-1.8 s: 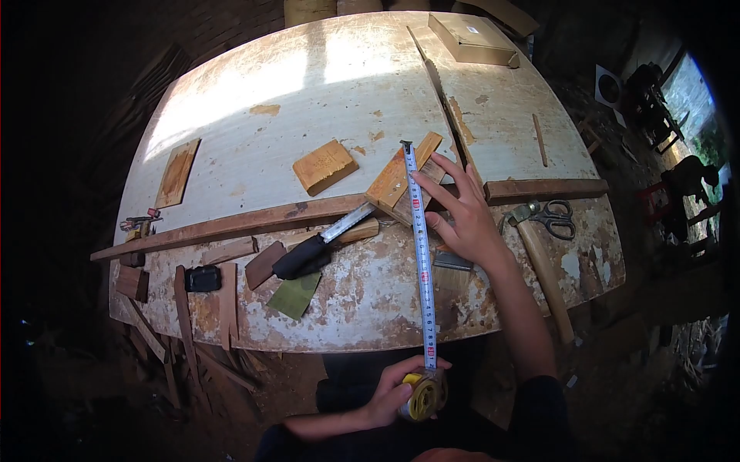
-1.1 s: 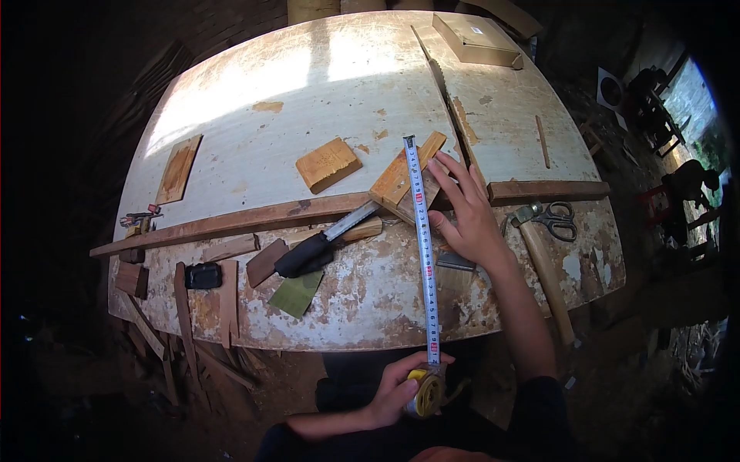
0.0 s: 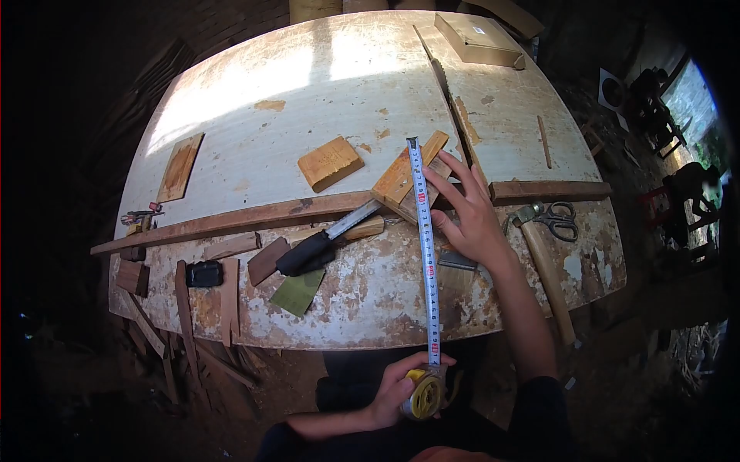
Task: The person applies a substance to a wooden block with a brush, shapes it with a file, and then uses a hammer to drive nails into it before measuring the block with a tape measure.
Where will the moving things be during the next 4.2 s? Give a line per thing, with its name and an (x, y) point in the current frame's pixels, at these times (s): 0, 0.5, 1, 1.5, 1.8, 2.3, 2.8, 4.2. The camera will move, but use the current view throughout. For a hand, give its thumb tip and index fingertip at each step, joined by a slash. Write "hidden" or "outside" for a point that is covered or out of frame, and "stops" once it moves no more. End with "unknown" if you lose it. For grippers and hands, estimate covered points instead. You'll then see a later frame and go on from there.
yellow tape measure: (424, 395) (424, 396) (423, 396) (423, 394) (420, 389) (419, 385) (406, 369) (389, 352)
nailed wooden block assembly: (413, 179) (412, 179) (412, 180) (413, 180) (411, 179) (411, 179) (412, 180) (417, 226)
left hand: (405, 378)/(447, 359) (404, 382)/(448, 362) (403, 380)/(447, 362) (405, 378)/(447, 360) (402, 374)/(445, 355) (401, 370)/(440, 349) (383, 355)/(425, 332) (362, 338)/(401, 318)

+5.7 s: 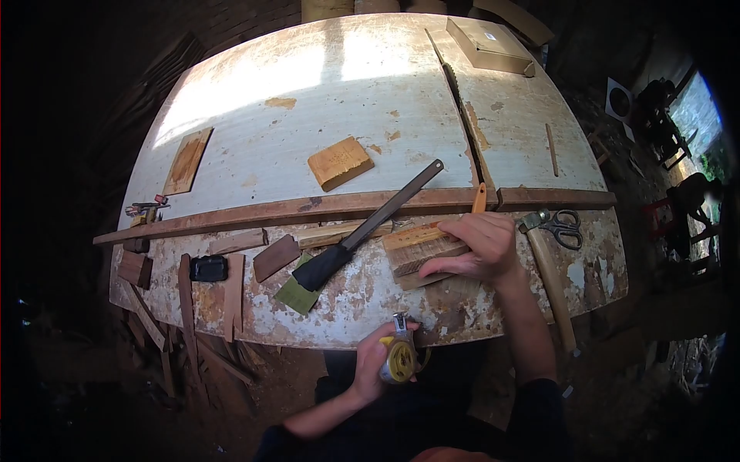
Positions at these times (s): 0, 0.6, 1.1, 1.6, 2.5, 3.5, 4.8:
yellow tape measure: (399, 358) (398, 351) (405, 328) (414, 326) (432, 394) (416, 390) (416, 375)
nailed wooden block assembly: (423, 251) (411, 257) (409, 253) (409, 253) (409, 253) (409, 253) (421, 214)
left hand: (378, 343)/(414, 325) (375, 338)/(407, 316) (409, 325)/(412, 299) (421, 331)/(412, 300) (430, 395)/(449, 363) (411, 379)/(434, 360) (412, 366)/(430, 349)
right hand: (422, 271)/(446, 229) (409, 286)/(419, 245) (415, 296)/(408, 282) (413, 298)/(414, 284) (454, 199)/(452, 207) (433, 282)/(431, 225) (441, 243)/(447, 190)

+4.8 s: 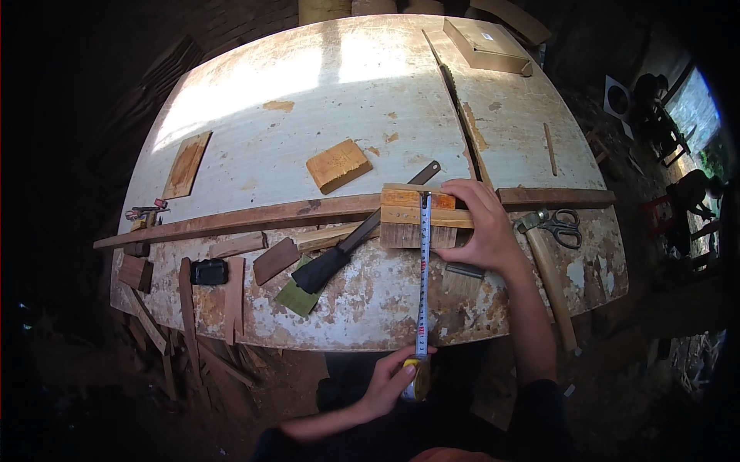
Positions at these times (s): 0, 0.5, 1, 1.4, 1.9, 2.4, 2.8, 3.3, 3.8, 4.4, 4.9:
yellow tape measure: (416, 377) (410, 380) (411, 386) (410, 387) (407, 388) (410, 389) (410, 390) (408, 388) (403, 385) stops
nailed wooden block assembly: (420, 216) (413, 227) (421, 215) (423, 213) (424, 213) (423, 213) (424, 212) (423, 211) (422, 209) (433, 188) (438, 217)
left hand: (412, 367)/(430, 350) (410, 372)/(423, 352) (412, 380)/(422, 360) (411, 383)/(422, 363) (407, 385)/(417, 365) (411, 388)/(419, 362) (410, 387)/(420, 362) (409, 387)/(417, 361) (403, 384)/(413, 358) (399, 379)/(411, 352) (397, 377)/(411, 351)
right hand: (439, 244)/(445, 191) (435, 251)/(439, 197) (440, 244)/(448, 188) (440, 242)/(450, 187) (441, 242)/(450, 187) (443, 241)/(450, 185) (442, 240)/(449, 185) (442, 241)/(449, 185) (434, 241)/(452, 188) (435, 222)/(468, 179) (452, 212)/(464, 189)

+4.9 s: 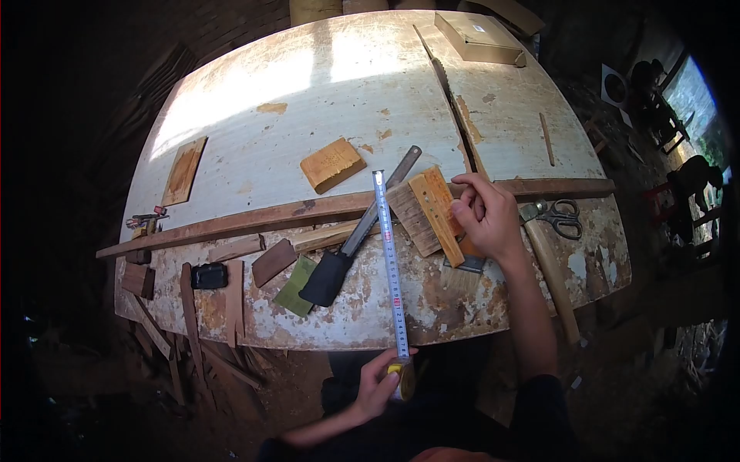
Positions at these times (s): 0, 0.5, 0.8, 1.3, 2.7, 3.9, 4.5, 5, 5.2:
yellow tape measure: (401, 379) (402, 379) (403, 379) (405, 381) (413, 384) (422, 385) (424, 385) (418, 383) (410, 380)
nailed wooden block assembly: (431, 213) (426, 237) (427, 236) (428, 231) (449, 212) (473, 195) stops
left hand: (397, 375)/(411, 349) (396, 374)/(412, 349) (396, 374)/(413, 350) (400, 375)/(415, 350) (414, 381)/(423, 355) (425, 385)/(430, 356) (427, 387)/(433, 356) (420, 384)/(426, 354) (412, 381)/(420, 353)
right hand: (446, 207)/(458, 183) (426, 229)/(439, 191) (427, 242)/(438, 188) (427, 234)/(447, 187) (450, 196)/(468, 172) (490, 169)/(489, 160) stops

